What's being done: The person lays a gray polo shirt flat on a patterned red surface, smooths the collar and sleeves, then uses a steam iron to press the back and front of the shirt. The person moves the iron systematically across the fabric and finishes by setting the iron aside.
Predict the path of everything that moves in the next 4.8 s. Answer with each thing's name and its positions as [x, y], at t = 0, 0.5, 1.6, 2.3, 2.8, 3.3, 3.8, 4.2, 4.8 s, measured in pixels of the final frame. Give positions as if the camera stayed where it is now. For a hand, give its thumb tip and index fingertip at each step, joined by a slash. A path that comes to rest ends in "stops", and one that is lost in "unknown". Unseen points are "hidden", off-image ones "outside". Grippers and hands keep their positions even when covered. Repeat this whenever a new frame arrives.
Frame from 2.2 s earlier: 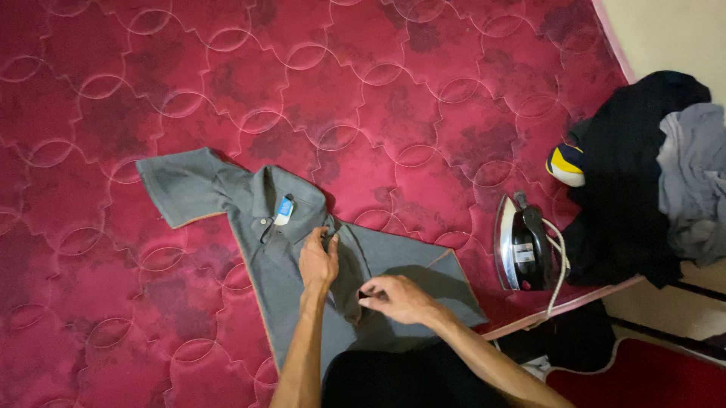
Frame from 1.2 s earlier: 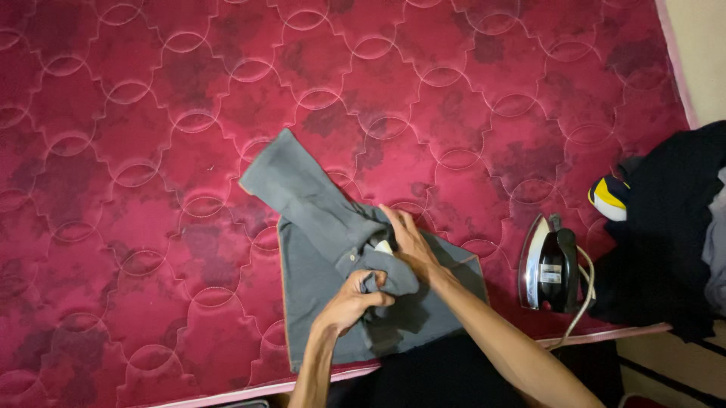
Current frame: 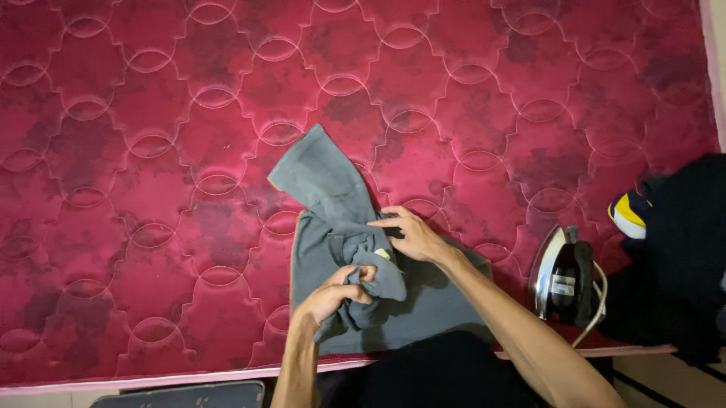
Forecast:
gray polo shirt: [369, 266] [370, 261] [397, 271] [383, 256] [371, 191] [367, 135] [364, 140] [367, 156] [355, 155]
left hand: [364, 298]/[367, 285] [351, 279]/[350, 270] [309, 238]/[323, 239] [294, 225]/[301, 224] [267, 127]/[277, 127] [264, 63]/[246, 49] [345, 186]/[336, 187] [374, 216]/[369, 218] [357, 243]/[358, 241]
right hand: [386, 241]/[371, 225] [406, 214]/[406, 211] [509, 213]/[517, 225] [462, 210]/[465, 208] [466, 112]/[462, 114] [449, 44]/[468, 23] [431, 178]/[455, 156] [422, 223]/[429, 224] [375, 268]/[375, 269]

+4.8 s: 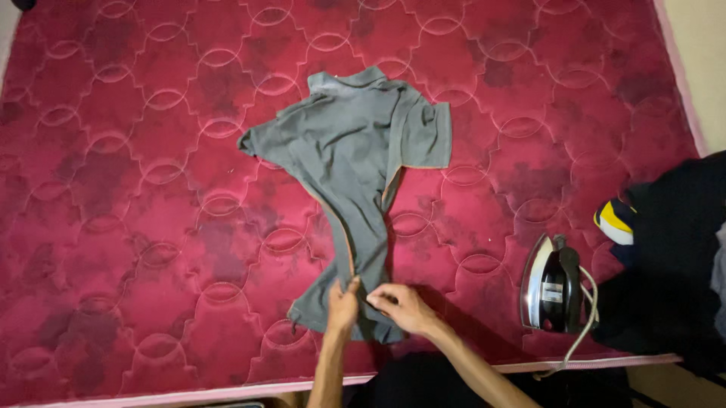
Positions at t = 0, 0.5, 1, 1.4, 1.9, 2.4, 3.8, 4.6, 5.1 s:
gray polo shirt: [354, 193] [332, 193] [341, 187] [350, 188] [373, 195] [369, 215] [371, 213] [377, 235] [377, 235]
left hand: [357, 276]/[359, 274] [241, 267]/[231, 261] [269, 300]/[264, 293] [270, 296]/[278, 296] [283, 294]/[282, 294] [261, 299]/[266, 298] [272, 321]/[262, 322] [304, 239]/[279, 226] [317, 146]/[299, 131]
right hand: [373, 299]/[374, 300] [392, 288]/[392, 287] [363, 249]/[367, 251] [385, 232]/[382, 239] [443, 272]/[453, 291] [468, 282]/[475, 296] [473, 304]/[482, 312] [461, 198]/[476, 199] [446, 123]/[461, 126]

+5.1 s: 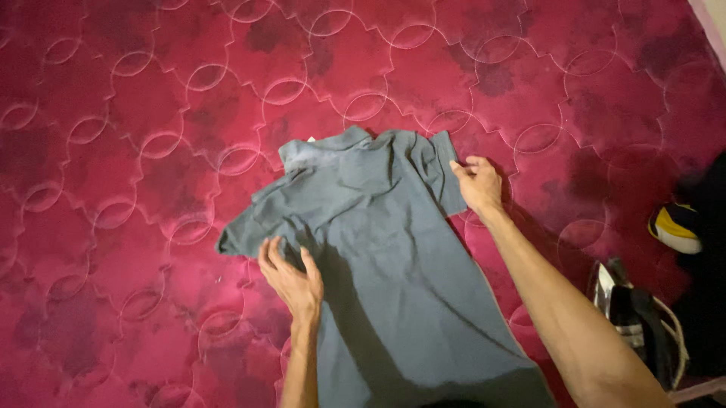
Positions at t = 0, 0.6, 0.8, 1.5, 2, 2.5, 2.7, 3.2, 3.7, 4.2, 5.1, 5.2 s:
gray polo shirt: [391, 272] [377, 269] [382, 266] [384, 265] [385, 273] [387, 286] [383, 290] [382, 304] [378, 309] stops
left hand: [304, 249]/[276, 237] [308, 174]/[290, 145] [310, 177]/[293, 150] [303, 169]/[294, 165] [330, 228]/[330, 233] [325, 231]/[305, 229] [320, 240]/[307, 239] [327, 275]/[318, 262] [310, 293]/[306, 285] [303, 287]/[310, 281] [317, 269]/[310, 262] [316, 268]/[315, 263]
right hand: [453, 165]/[470, 160] [489, 144]/[495, 148] [522, 148]/[530, 150] [421, 183]/[425, 179] [371, 189]/[382, 186] [373, 205]/[374, 203] [380, 218]/[381, 216] [393, 257]/[395, 258] [401, 271]/[400, 270] [412, 256]/[402, 258] [418, 231]/[403, 232] [415, 229]/[405, 233]

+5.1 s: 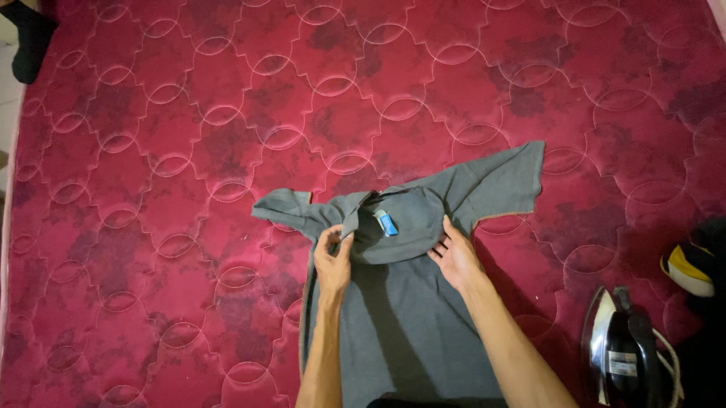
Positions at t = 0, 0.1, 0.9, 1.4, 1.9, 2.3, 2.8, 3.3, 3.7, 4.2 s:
gray polo shirt: [394, 295] [394, 294] [400, 286] [405, 285] [408, 282] [403, 282] [408, 282] [419, 257] [412, 239] [409, 229]
left hand: [350, 236]/[344, 229] [349, 235]/[349, 232] [340, 214]/[336, 211] [351, 203]/[346, 217] [353, 208]/[352, 222] [360, 214]/[321, 204] [354, 228]/[347, 219] [354, 173]/[354, 166] [350, 135]/[345, 113] [369, 179]/[365, 172]
right hand: [449, 219]/[435, 220] [447, 217]/[436, 221] [432, 214]/[449, 206] [436, 203]/[443, 200] [437, 205]/[442, 202] [433, 207]/[440, 201] [427, 205]/[431, 194] [418, 161]/[417, 153] [409, 142]/[411, 133] [416, 163]/[404, 143]

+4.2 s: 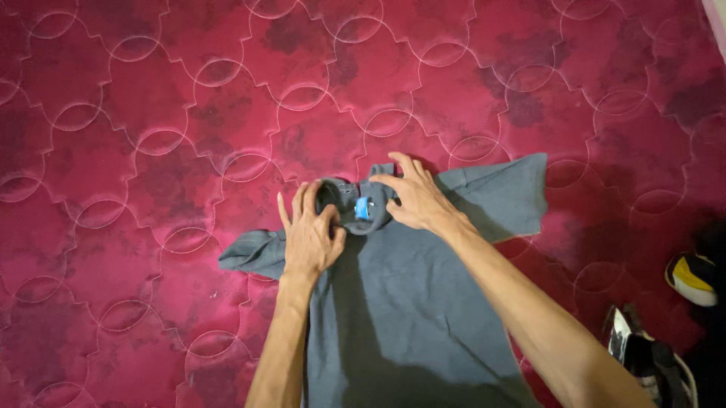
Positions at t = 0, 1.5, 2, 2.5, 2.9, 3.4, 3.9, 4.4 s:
gray polo shirt: [391, 289] [401, 268] [400, 272] [401, 265] [406, 265] [399, 264] [396, 251] [413, 260]
left hand: [339, 232]/[334, 222] [348, 173]/[332, 153] [356, 181]/[349, 178] [354, 173]/[350, 169] [353, 168]/[341, 153] [346, 232]/[348, 199] [306, 166]/[289, 147] [377, 175]/[365, 142]
right hand: [393, 204]/[377, 180] [372, 170]/[377, 162] [375, 193]/[374, 183] [364, 177]/[365, 169] [367, 180]/[367, 161] [392, 228]/[394, 195] [397, 148]/[403, 135] [531, 163]/[558, 143]

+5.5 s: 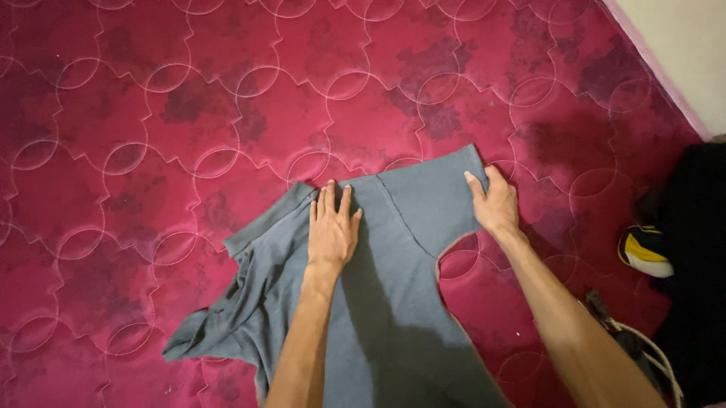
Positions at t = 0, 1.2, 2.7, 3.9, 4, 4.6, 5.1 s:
gray polo shirt: [357, 289] [354, 283] [353, 300] [346, 318] [346, 317] [330, 297] [317, 298]
left hand: [359, 212]/[346, 185] [402, 210]/[386, 180] [307, 268]/[283, 256] [204, 332]/[192, 324] [202, 330]/[193, 323] [181, 338]/[180, 329] [174, 329]/[168, 330]
right hand: [467, 176]/[481, 179] [472, 191]/[479, 196] [466, 184]/[482, 187] [275, 245]/[260, 232] [264, 247]/[250, 238] [250, 231]/[251, 224] [222, 257]/[208, 236]

